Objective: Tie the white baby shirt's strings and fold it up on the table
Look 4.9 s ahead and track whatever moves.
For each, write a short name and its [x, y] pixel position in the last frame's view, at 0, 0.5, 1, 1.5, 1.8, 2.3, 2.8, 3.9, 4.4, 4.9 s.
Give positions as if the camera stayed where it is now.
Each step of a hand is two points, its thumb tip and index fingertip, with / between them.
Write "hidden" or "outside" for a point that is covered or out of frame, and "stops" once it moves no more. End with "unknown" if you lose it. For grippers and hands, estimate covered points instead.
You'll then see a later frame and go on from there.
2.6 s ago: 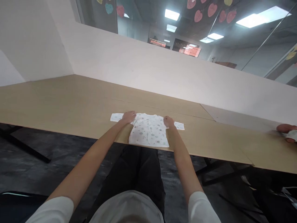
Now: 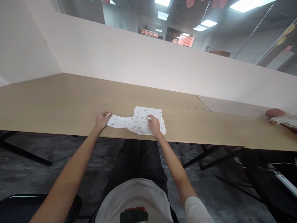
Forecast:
left hand: [112, 115]/[110, 114] [112, 113]/[111, 111] [151, 121]/[152, 112] [137, 126]/[139, 127] [131, 129]/[133, 130] [132, 125]/[133, 126] [130, 123]/[130, 123] [132, 115]/[132, 115] [132, 115]/[131, 114] [126, 110]/[127, 110]
right hand: [150, 120]/[147, 116] [132, 146]/[131, 138] [115, 196]/[110, 189] [149, 154]/[144, 152] [165, 134]/[160, 134] [161, 139]/[157, 136] [164, 132]/[160, 131] [158, 117]/[158, 116] [158, 117]/[158, 116] [162, 114]/[159, 115]

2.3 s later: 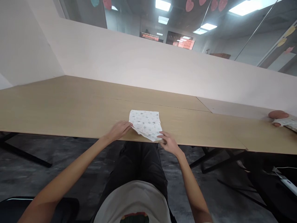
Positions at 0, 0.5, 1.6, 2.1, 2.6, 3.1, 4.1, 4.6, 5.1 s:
left hand: [132, 126]/[133, 128] [129, 124]/[130, 125] [132, 116]/[132, 116] [132, 116]/[131, 116] [126, 111]/[127, 111] [133, 115]/[132, 115] [129, 116]/[126, 115] [116, 111]/[113, 112] [134, 110]/[135, 111]
right hand: [161, 141]/[157, 138] [164, 133]/[160, 133] [159, 119]/[158, 117] [158, 119]/[158, 117] [162, 115]/[160, 116] [159, 115]/[159, 116] [168, 118]/[172, 119] [177, 115]/[177, 115] unknown

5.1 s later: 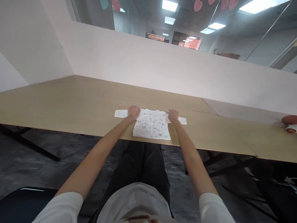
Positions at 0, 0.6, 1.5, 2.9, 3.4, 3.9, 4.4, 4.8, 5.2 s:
left hand: [139, 110]/[139, 111] [152, 116]/[152, 115] [151, 115]/[152, 115] [153, 120]/[152, 120] [151, 119]/[152, 119] [151, 121]/[154, 120] [150, 122]/[153, 123] [151, 125]/[151, 126] [152, 125]/[152, 126]

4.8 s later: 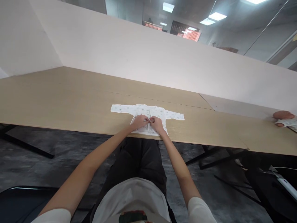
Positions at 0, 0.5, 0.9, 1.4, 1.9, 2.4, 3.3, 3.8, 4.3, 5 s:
left hand: [149, 121]/[149, 122] [149, 121]/[149, 122] [150, 121]/[149, 122] [151, 121]/[150, 122] [148, 124]/[149, 119] [148, 127]/[150, 120] [149, 111]/[150, 110] stops
right hand: [152, 123]/[149, 121] [151, 122]/[153, 121] [153, 121]/[153, 119] [152, 120]/[151, 119] [156, 121]/[155, 118] [148, 112]/[150, 112] [154, 113]/[151, 111] [153, 113]/[151, 110] [153, 109]/[150, 112] [151, 111]/[150, 112]

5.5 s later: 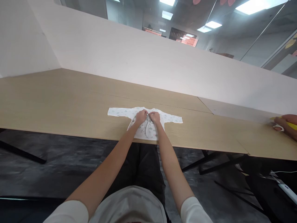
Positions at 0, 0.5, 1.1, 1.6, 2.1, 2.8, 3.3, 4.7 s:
left hand: [146, 113]/[147, 113] [145, 114]/[146, 115] [146, 118]/[148, 117] stops
right hand: [150, 115]/[148, 115] [151, 115]/[149, 114] [148, 117]/[148, 116] [147, 117]/[148, 117] [152, 118]/[150, 115] [151, 119]/[149, 116] [151, 120]/[149, 117] [149, 126]/[149, 117]

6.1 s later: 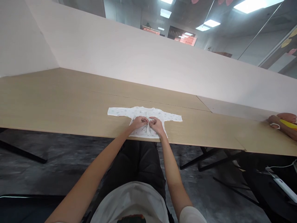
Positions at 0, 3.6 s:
right hand: [150, 124]/[149, 118] [126, 185]/[161, 196]

